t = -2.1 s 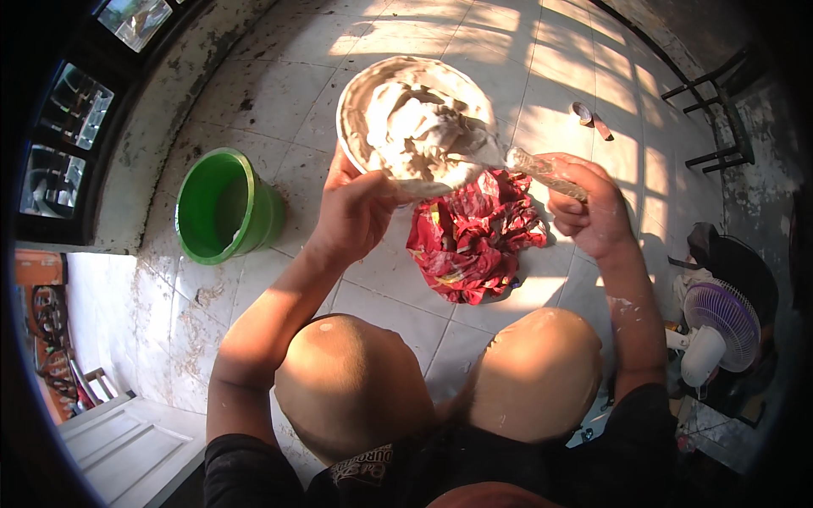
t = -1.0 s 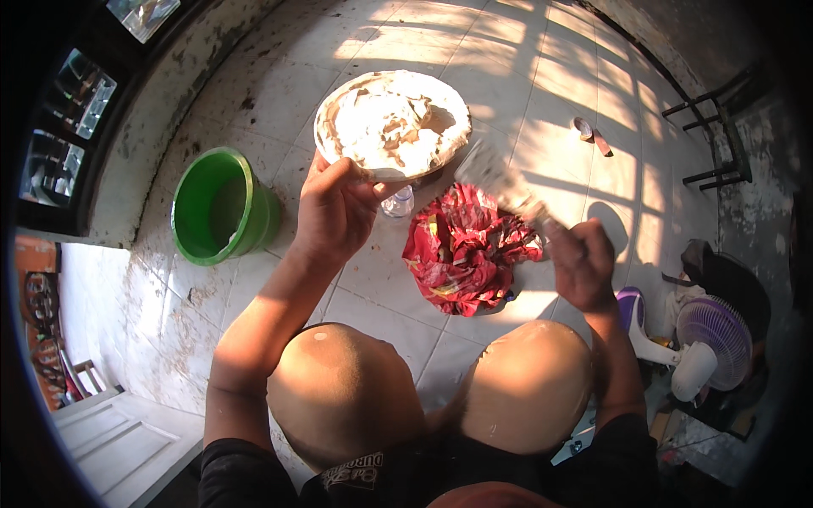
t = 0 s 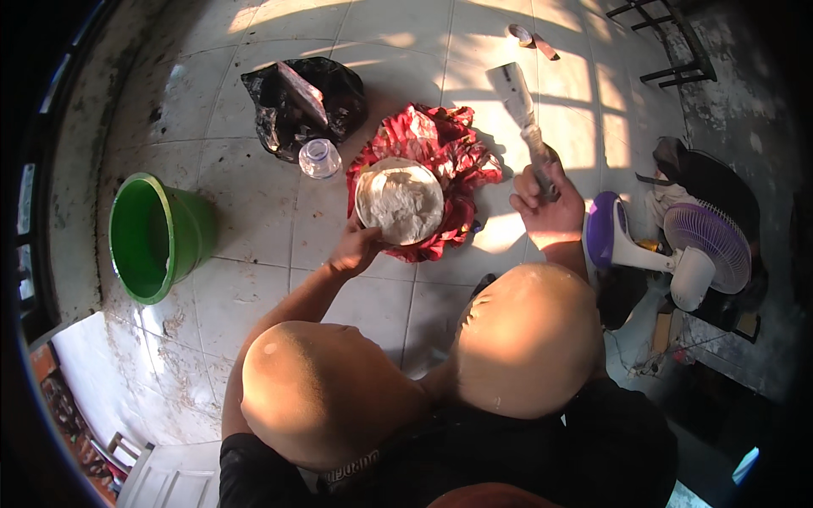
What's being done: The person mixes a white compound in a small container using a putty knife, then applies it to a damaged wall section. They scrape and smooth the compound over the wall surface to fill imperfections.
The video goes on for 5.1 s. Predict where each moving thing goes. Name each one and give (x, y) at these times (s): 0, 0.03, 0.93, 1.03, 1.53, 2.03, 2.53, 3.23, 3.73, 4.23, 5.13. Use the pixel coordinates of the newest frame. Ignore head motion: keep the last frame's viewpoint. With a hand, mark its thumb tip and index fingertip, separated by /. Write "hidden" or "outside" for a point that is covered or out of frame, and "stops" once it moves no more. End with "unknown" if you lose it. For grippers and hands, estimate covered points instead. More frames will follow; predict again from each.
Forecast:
small round bowl of white compound: (399, 201) (398, 201) (401, 119) (400, 115) (382, 90) (404, 84) (379, 86) (365, 38) (332, 28) (333, 64) (413, 193)
putty knife with dark handle: (530, 130) (523, 127) (506, 186) (533, 179) (477, 180) (488, 81) (470, 100) (445, 92) (503, 80) (461, 165) (514, 156)
left hand: (385, 231)/(388, 194) (382, 231)/(385, 195) (363, 160)/(372, 108) (361, 157)/(370, 105) (325, 128)/(347, 85) (354, 111)/(370, 73) (324, 118)/(349, 76) (341, 90)/(317, 24) (315, 85)/(292, 20) (321, 123)/(303, 69) (299, 86)/(326, 64)
right hand: (563, 161)/(541, 151) (556, 161)/(534, 149) (524, 215)/(526, 190) (540, 205)/(554, 177) (500, 188)/(486, 190) (488, 138)/(510, 94) (479, 155)/(474, 114) (456, 163)/(443, 115) (529, 133)/(492, 126) (493, 189)/(480, 172) (520, 176)/(514, 173)

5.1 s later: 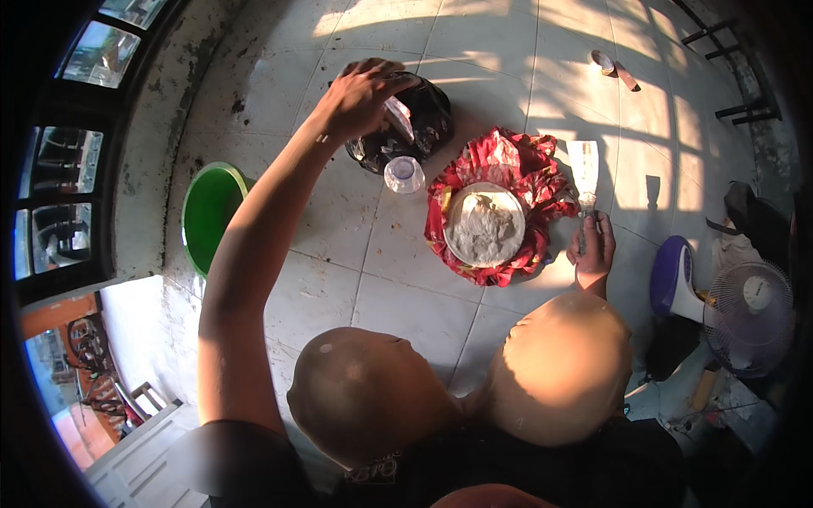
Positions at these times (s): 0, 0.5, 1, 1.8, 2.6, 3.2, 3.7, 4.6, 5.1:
putty knife with dark handle: (587, 197) (614, 199) (553, 188) (561, 262) (517, 243) (517, 248) (518, 234) (548, 257) (534, 223)
flat red and white rectangular scraper: (396, 114) (393, 82) (419, 81) (479, 195) (462, 244) (466, 251) (476, 274) (479, 245) (410, 261)
left hand: (383, 107)/(409, 88) (369, 75)/(375, 62) (401, 90)/(401, 83) (477, 209)/(482, 196) (459, 248)/(465, 225) (460, 254)/(466, 235) (472, 273)/(481, 254) (462, 247)/(476, 230) (390, 263)/(417, 254)
right hand: (590, 218)/(585, 214) (613, 221)/(607, 216) (567, 227)/(570, 190) (570, 294)/(569, 266) (527, 266)/(521, 240) (527, 272)/(523, 249) (523, 257)/(522, 234) (560, 275)/(557, 258) (543, 232)/(540, 227)

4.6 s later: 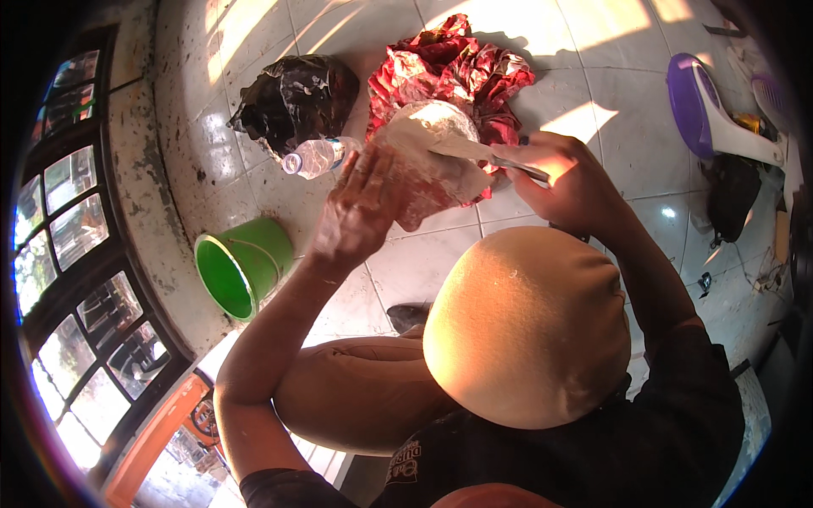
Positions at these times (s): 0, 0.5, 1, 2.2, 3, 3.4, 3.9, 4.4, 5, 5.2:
putty knife with dark handle: (490, 156) (468, 122) (517, 142) (509, 135) (440, 89) (402, 158) (483, 170) (513, 133) (474, 172) (467, 150)
flat red and white rectangular scraper: (426, 175) (382, 221) (384, 215) (370, 218) stops
left hand: (393, 194)/(397, 169) (354, 237)/(371, 217) (386, 242)/(386, 209) (406, 173)/(398, 162) (404, 171)/(398, 159) (404, 172)/(400, 158) (403, 163)/(407, 162) (399, 164)/(410, 163) (403, 169)/(413, 171) (406, 173)/(413, 174)
right hand: (517, 170)/(503, 151) (482, 127)/(482, 120) (534, 137)/(534, 147) (528, 140)/(525, 134) (445, 74)/(451, 75) (440, 170)/(428, 163) (518, 180)/(493, 171) (549, 135)/(517, 134) (499, 184)/(482, 170) (487, 151)/(479, 143)

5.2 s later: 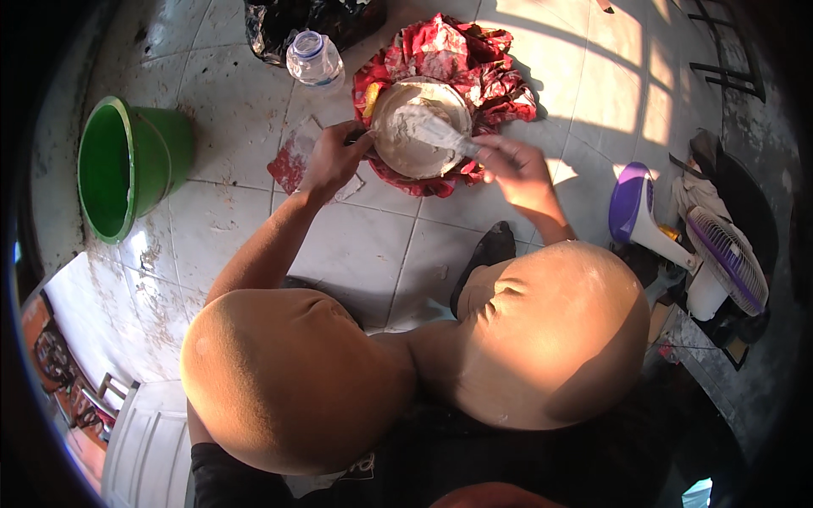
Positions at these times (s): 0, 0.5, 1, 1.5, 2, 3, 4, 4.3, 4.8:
putty knife with dark handle: (461, 144) (516, 141) (476, 95) (492, 150) (474, 176) (505, 161) (447, 182) (437, 180) (453, 169)
right hand: (482, 154)/(475, 143) (537, 149)/(530, 141) (495, 87)/(492, 85) (502, 173)/(507, 151) (494, 182)/(486, 190) (522, 169)/(518, 156) (466, 189)/(453, 187) (453, 191)/(446, 193) (472, 166)/(455, 189)

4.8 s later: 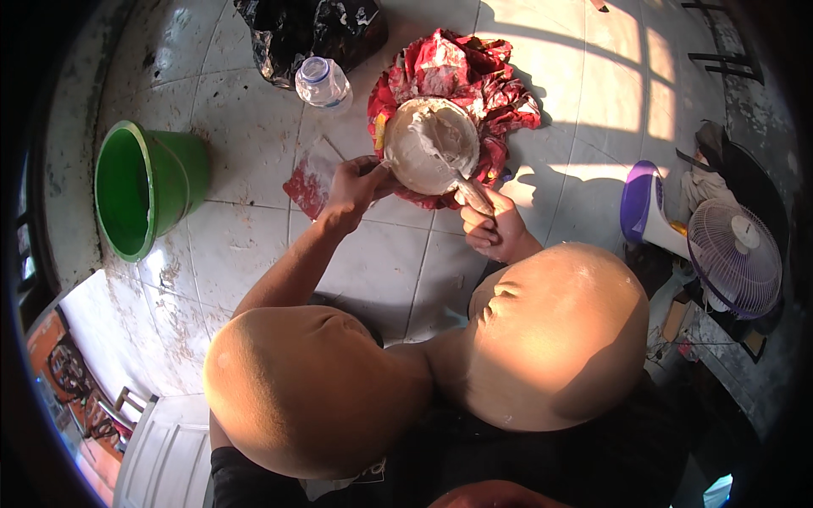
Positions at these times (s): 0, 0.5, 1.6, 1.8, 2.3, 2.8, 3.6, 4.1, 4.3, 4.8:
small round bowl of white compound: (431, 146) (428, 145) (427, 147) (425, 143) (427, 143) (426, 143) (428, 143) (421, 155) (407, 185) (380, 247)
putty knife with dark handle: (462, 182) (509, 165) (472, 166) (489, 159) (473, 144) (485, 145) (437, 78) (401, 94) (390, 122) (362, 177)
left hand: (388, 161)/(393, 166) (381, 157)/(386, 159) (379, 154)/(383, 154) (378, 152)/(381, 153) (380, 159)/(380, 156) (381, 159)/(375, 155) (389, 170)/(386, 158) (388, 182)/(386, 164) (369, 213)/(371, 182) (333, 274)/(341, 234)
right hand: (481, 178)/(465, 201) (515, 196)/(514, 179) (496, 189)/(482, 166) (507, 183)/(501, 157) (489, 174)/(482, 152) (501, 166)/(496, 139) (441, 69)/(436, 67) (412, 38)/(401, 14) (421, 34)/(407, 6) (256, 89)/(235, 76)

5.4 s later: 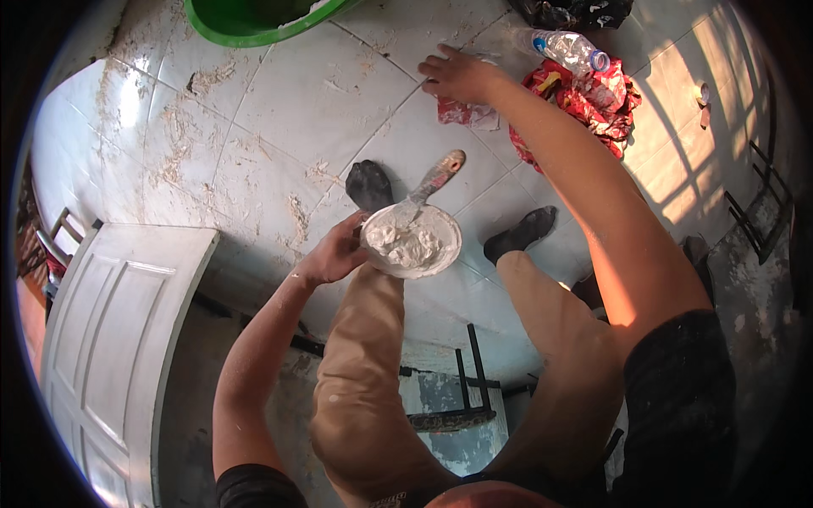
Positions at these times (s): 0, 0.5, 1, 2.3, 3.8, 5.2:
small round bowl of white compound: (410, 240) (405, 285) outside outside outside outside
putty knife with dark handle: (420, 194) (360, 277) hidden outside outside outside
flat red and white rectangular scraper: (467, 102) (455, 166) (527, 426) (381, 421) (448, 485) outside
left hand: (376, 256)/(386, 224) (346, 327)/(347, 272) outside outside outside outside
right hand: (446, 99)/(435, 91) (471, 161)/(465, 158) (522, 430)/(527, 416) (390, 410)/(382, 397) (437, 482)/(433, 478) outside

